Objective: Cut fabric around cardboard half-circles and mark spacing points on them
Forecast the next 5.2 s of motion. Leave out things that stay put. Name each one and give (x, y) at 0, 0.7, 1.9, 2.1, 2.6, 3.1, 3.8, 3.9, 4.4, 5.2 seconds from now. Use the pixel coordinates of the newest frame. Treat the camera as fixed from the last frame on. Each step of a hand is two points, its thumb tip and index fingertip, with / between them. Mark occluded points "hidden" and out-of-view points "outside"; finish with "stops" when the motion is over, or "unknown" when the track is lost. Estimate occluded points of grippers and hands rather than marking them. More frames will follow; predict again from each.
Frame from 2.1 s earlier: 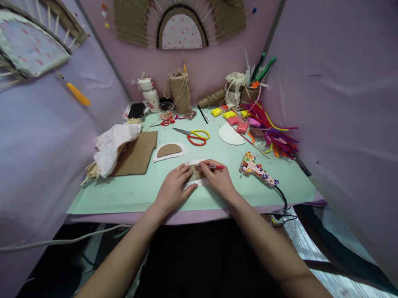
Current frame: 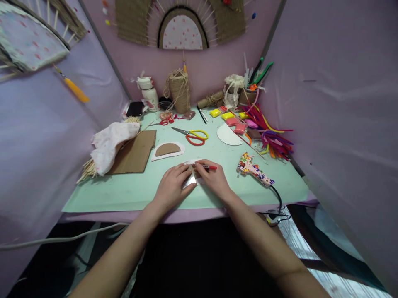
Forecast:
red pen: (207, 167) (210, 177) (206, 164) (205, 160) (204, 156) (197, 156) (184, 158) stops
clear plastic protractor: (192, 177) (191, 178) (175, 169) (171, 169) (164, 165) (171, 154) (178, 140) (179, 142) (207, 133) hidden
left hand: (194, 182)/(194, 171) (194, 183)/(194, 172) (181, 185)/(174, 163) (178, 182)/(173, 159) (171, 178)/(169, 155) (156, 142)/(155, 123) (176, 151)/(180, 134) (177, 150)/(178, 131) (167, 149)/(164, 140) (167, 148)/(168, 132)
right hand: (196, 164)/(193, 165) (200, 174)/(197, 178) (208, 164)/(207, 159) (210, 158)/(208, 152) (219, 152)/(214, 144) (205, 149)/(202, 141) (183, 143)/(184, 137) (184, 140)/(185, 137) (212, 134)/(217, 125) (193, 136)/(195, 133)

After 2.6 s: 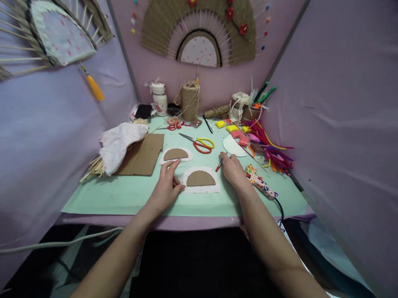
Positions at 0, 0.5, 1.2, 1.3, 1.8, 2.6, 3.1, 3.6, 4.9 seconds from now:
clear plastic protractor: (177, 170) (183, 159) (190, 146) (190, 148) (214, 142) hidden hidden hidden (218, 143)
cardboard half-circle on white fabric: (175, 154) (175, 154) (175, 154) (175, 154) (175, 154) (180, 152) (195, 145) (193, 150) (197, 157)
left hand: (181, 184)/(182, 160) (167, 146)/(168, 127) (186, 157)/(191, 140) (188, 156)/(190, 137) (175, 153)/(173, 144) (177, 153)/(179, 138) (188, 139)/(186, 132) (194, 152)/(195, 148) (198, 155)/(201, 151)
right hand: (226, 162)/(221, 154) (214, 157)/(211, 150) (194, 150)/(196, 144) (194, 147)/(195, 144) (219, 144)/(225, 136) (204, 144)/(205, 141) (201, 142)/(199, 140) (199, 145)/(199, 145) (251, 184)/(253, 175)

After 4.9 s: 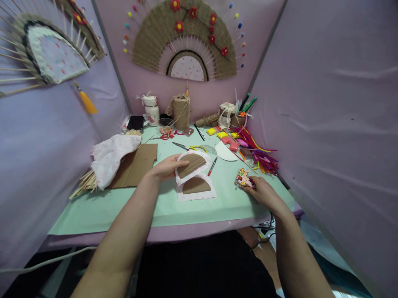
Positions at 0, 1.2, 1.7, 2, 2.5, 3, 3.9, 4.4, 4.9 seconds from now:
scissors with red and yellow handles: (192, 148) hidden (188, 122) hidden (209, 209) (203, 185) (215, 180) (239, 181) (225, 202)
cardboard half-circle on white fabric: (192, 165) (171, 147) (171, 147) (169, 146) (179, 154) (187, 155) (191, 157) (189, 159) (179, 157)
colorful patterned glue gun: (247, 180) hidden hidden (243, 188) stops
left hand: (192, 163)/(195, 159) (168, 151)/(168, 140) (168, 149)/(167, 140) (166, 147)/(167, 138) (176, 155)/(178, 147) (186, 155)/(187, 145) (189, 159)/(192, 148) (184, 162)/(188, 151) (176, 158)/(179, 148)

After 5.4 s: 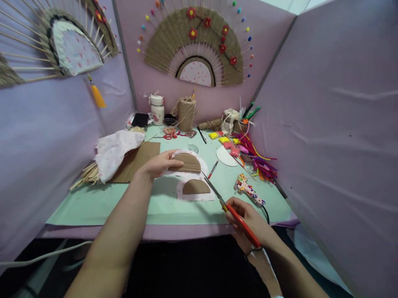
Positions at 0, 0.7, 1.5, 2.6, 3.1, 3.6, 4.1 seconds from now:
cardboard half-circle on white fabric: (187, 163) (186, 164) (186, 163) (186, 163) (185, 160) (179, 145) (190, 151)
left hand: (185, 164)/(189, 156) (184, 165)/(188, 157) (185, 165)/(188, 156) (185, 165)/(188, 157) (184, 160)/(187, 153) (180, 148)/(178, 142) (191, 154)/(190, 145)

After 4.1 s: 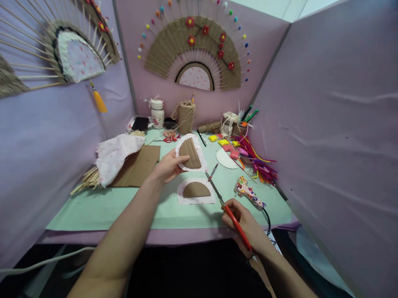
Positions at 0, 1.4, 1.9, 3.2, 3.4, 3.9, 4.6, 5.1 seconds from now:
left hand: (191, 157)/(190, 148) (194, 161)/(193, 152) (195, 161)/(194, 154) (192, 159)/(193, 152) (193, 159)/(194, 153) stops

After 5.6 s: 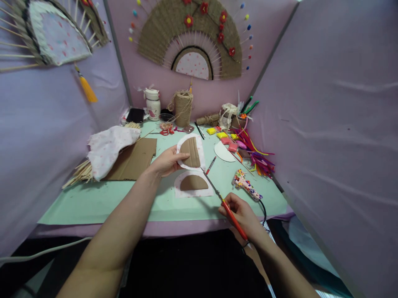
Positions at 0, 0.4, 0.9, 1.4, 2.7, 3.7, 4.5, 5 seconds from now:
scissors with red and yellow handles: (222, 202) (223, 202) (208, 164) (193, 164) (191, 155) stops
cardboard half-circle on white fabric: (190, 152) (188, 151) (182, 142) (183, 145) (191, 182) stops
colorful patterned glue gun: (245, 185) (245, 185) (245, 185) (245, 185) (208, 192) (196, 194) (197, 193) (203, 193)
left hand: (192, 155)/(192, 148) (190, 153)/(190, 146) (183, 146)/(180, 138) (184, 147)/(182, 141) (192, 179)/(190, 178) stops
right hand: (215, 209)/(227, 209) (216, 208)/(229, 210) (207, 167)/(212, 167) (196, 159)/(196, 156) (207, 195)/(209, 206) (195, 197)/(199, 210) (195, 197)/(200, 211) (202, 194)/(204, 207)

